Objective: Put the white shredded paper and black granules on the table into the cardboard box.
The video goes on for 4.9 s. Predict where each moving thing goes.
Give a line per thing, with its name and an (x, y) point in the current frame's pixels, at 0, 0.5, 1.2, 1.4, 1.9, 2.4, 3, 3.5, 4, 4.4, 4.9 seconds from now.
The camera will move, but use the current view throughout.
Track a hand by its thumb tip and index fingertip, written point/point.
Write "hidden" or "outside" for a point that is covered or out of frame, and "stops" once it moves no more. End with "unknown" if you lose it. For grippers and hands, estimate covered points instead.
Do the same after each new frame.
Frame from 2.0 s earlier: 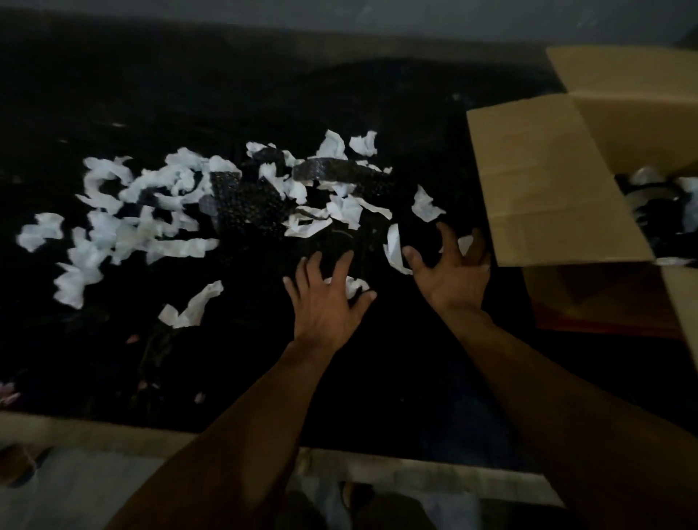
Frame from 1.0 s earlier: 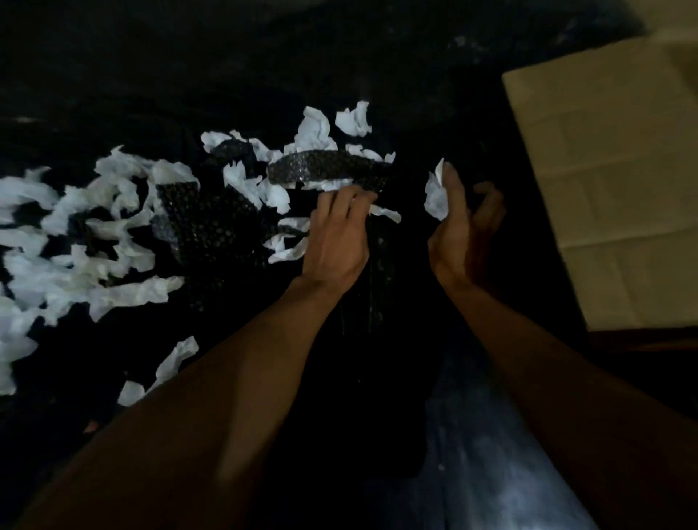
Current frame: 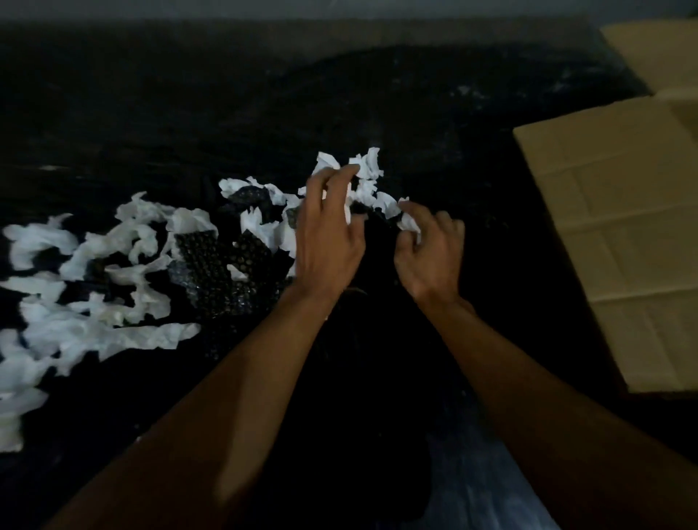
handful of white paper scraps: (347, 212) (343, 218) (333, 190) (325, 200) (317, 214) (291, 159) outside hidden outside outside outside
black bubble wrap strip with paper scraps: (348, 234) (359, 255) (351, 221) (357, 223) (359, 233) (391, 181) outside hidden outside outside outside
left hand: (347, 215)/(350, 167) (357, 225)/(343, 221) (341, 196)/(338, 194) (334, 198)/(324, 197) (321, 220)/(316, 206) (333, 168)/(316, 138) (500, 32)/outside outside outside outside outside
right hand: (410, 231)/(406, 200) (386, 260)/(394, 260) (347, 228)/(362, 215) (358, 230)/(369, 225) (369, 240)/(370, 225) (377, 198)/(388, 152) outside/(592, 33) outside outside outside outside

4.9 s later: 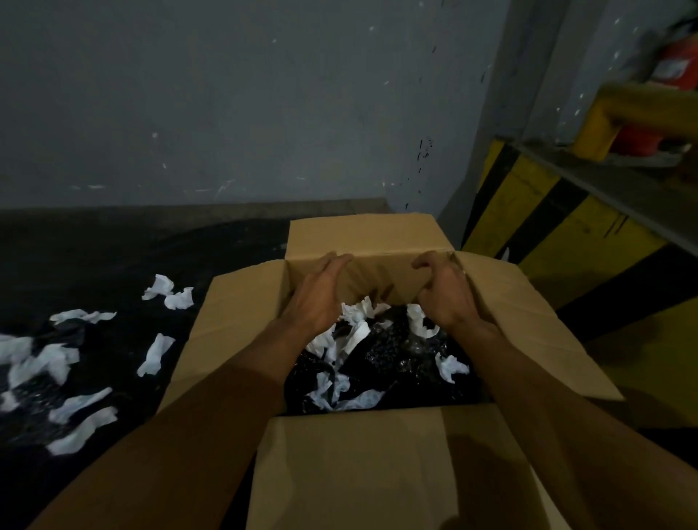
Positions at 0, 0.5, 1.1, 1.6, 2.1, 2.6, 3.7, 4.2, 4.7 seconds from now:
left hand: (325, 295)/(346, 254) (303, 277)/(299, 245) outside outside outside outside outside outside outside
right hand: (426, 292)/(414, 266) (376, 273)/(377, 252) outside outside outside outside outside outside outside

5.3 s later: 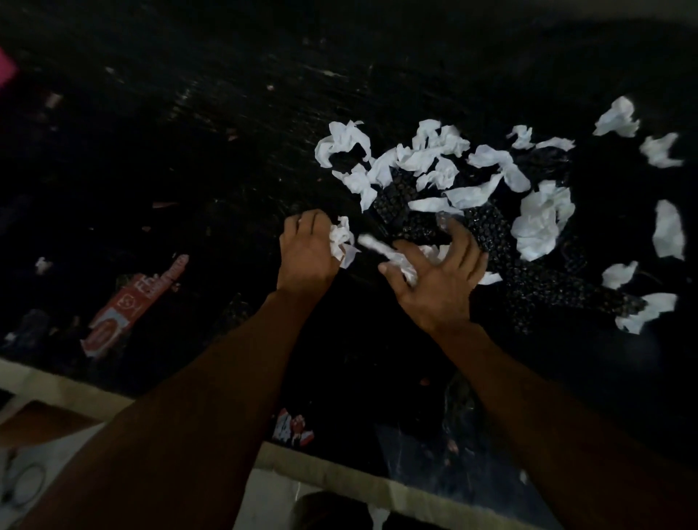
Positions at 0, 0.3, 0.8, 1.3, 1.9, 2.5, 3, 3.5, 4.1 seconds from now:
crumpled white paper bunch: (340, 242) (333, 227) (432, 191) outside outside outside outside outside outside
bunch of white paper strips: (399, 260) (430, 266) (571, 180) outside hidden outside outside outside outside
left hand: (333, 254)/(322, 230) (318, 243)/(332, 203) (448, 207)/(464, 161) outside outside outside outside outside outside
right hand: (384, 263)/(398, 248) (434, 276)/(437, 269) (538, 197)/(562, 159) outside outside outside outside outside outside

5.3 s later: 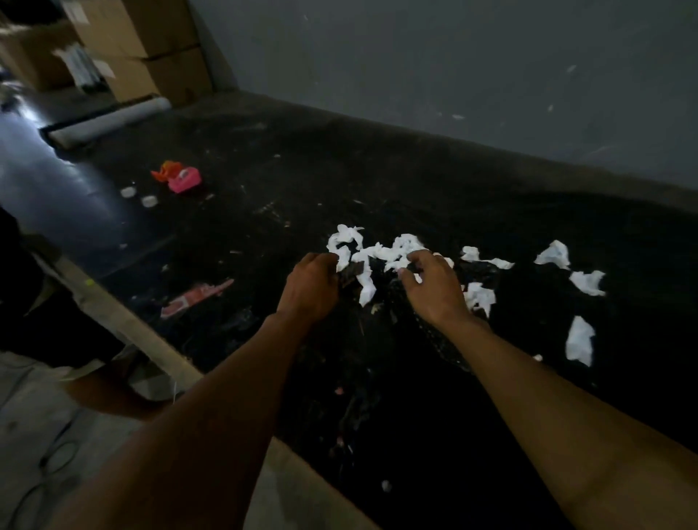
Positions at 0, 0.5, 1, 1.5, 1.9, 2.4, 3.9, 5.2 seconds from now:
white paper and black wrap bunch: (345, 240) (345, 240) (361, 250) (353, 230) (368, 268) (374, 266) outside outside
wad of white paper scraps: (401, 250) (401, 250) (393, 260) (422, 233) (433, 256) (436, 264) outside hidden
left hand: (334, 274)/(340, 259) (365, 241)/(359, 215) (361, 248)/(363, 243) (349, 219)/(358, 219) (379, 283)/(366, 257) (376, 276)/(387, 261) outside unknown
right hand: (400, 269)/(407, 257) (391, 242)/(403, 226) (385, 252)/(393, 251) (410, 221)/(420, 217) (420, 246)/(422, 251) (427, 260)/(435, 267) outside unknown

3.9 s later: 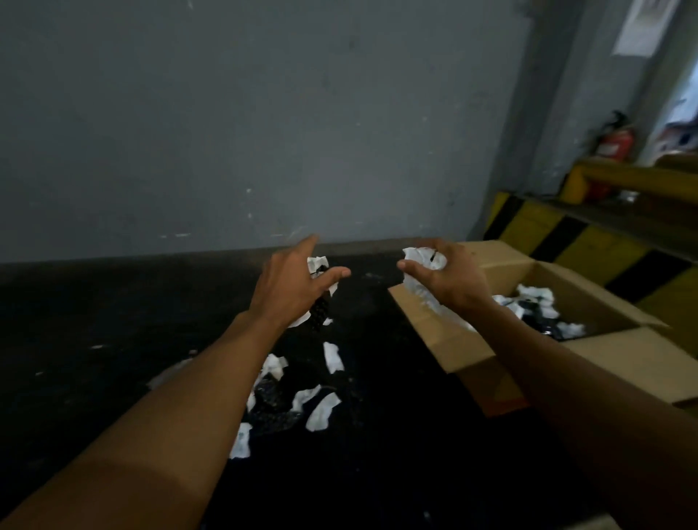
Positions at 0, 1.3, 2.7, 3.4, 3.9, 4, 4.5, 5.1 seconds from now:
white paper and black wrap bunch: (320, 282) (534, 250) (497, 277) (510, 291) (510, 291) (510, 291) hidden hidden
wad of white paper scraps: (425, 273) (586, 259) (532, 290) (532, 290) (532, 290) (532, 290) hidden hidden
left hand: (350, 270)/(317, 233) (553, 236)/(519, 224) (501, 266)/(492, 262) (557, 290)/(523, 272) (494, 385)/(456, 370) (460, 411)/(420, 397) (279, 473)/(248, 452) (243, 443)/(228, 422)
right hand: (399, 260)/(417, 247) (574, 251)/(578, 245) (533, 262)/(531, 259) (578, 274)/(562, 264) (522, 332)/(498, 315) (493, 347)/(470, 328) (366, 416)/(365, 394) (297, 400)/(301, 386)

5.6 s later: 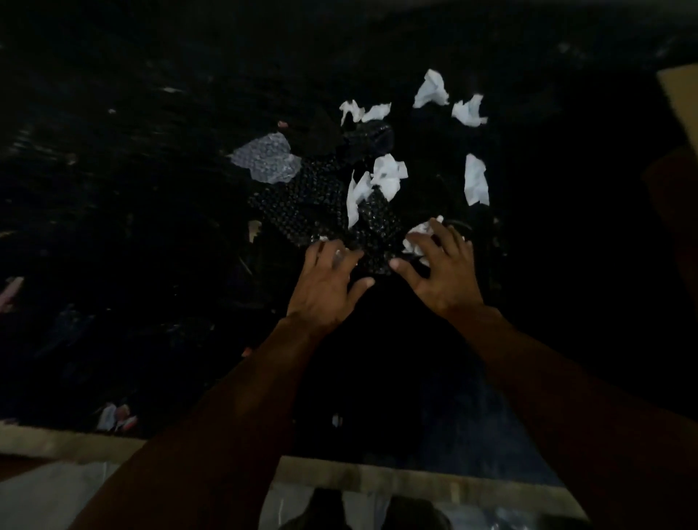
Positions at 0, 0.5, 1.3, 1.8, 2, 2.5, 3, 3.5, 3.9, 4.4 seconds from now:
small clump of white paper: (336, 254) (340, 270) (319, 248) (327, 237) (333, 241) (384, 221) (388, 234) (439, 210) outside outside
black bubble wrap wad with paper: (380, 240) (384, 244) (368, 242) (400, 257) (408, 253) (459, 201) (466, 231) (564, 234) outside outside
left hand: (368, 277)/(356, 254) (345, 260)/(346, 256) (333, 234)/(314, 241) (337, 228)/(322, 223) (333, 236)/(331, 230) (409, 223)/(375, 202) (400, 232)/(392, 219) (496, 216)/(449, 213) outside outside
right hand: (393, 260)/(407, 238) (416, 253)/(404, 241) (370, 245)/(380, 249) (399, 262)/(397, 266) (404, 264)/(418, 273) (457, 206)/(469, 181) (458, 238)/(468, 225) (541, 237)/(557, 233) outside outside

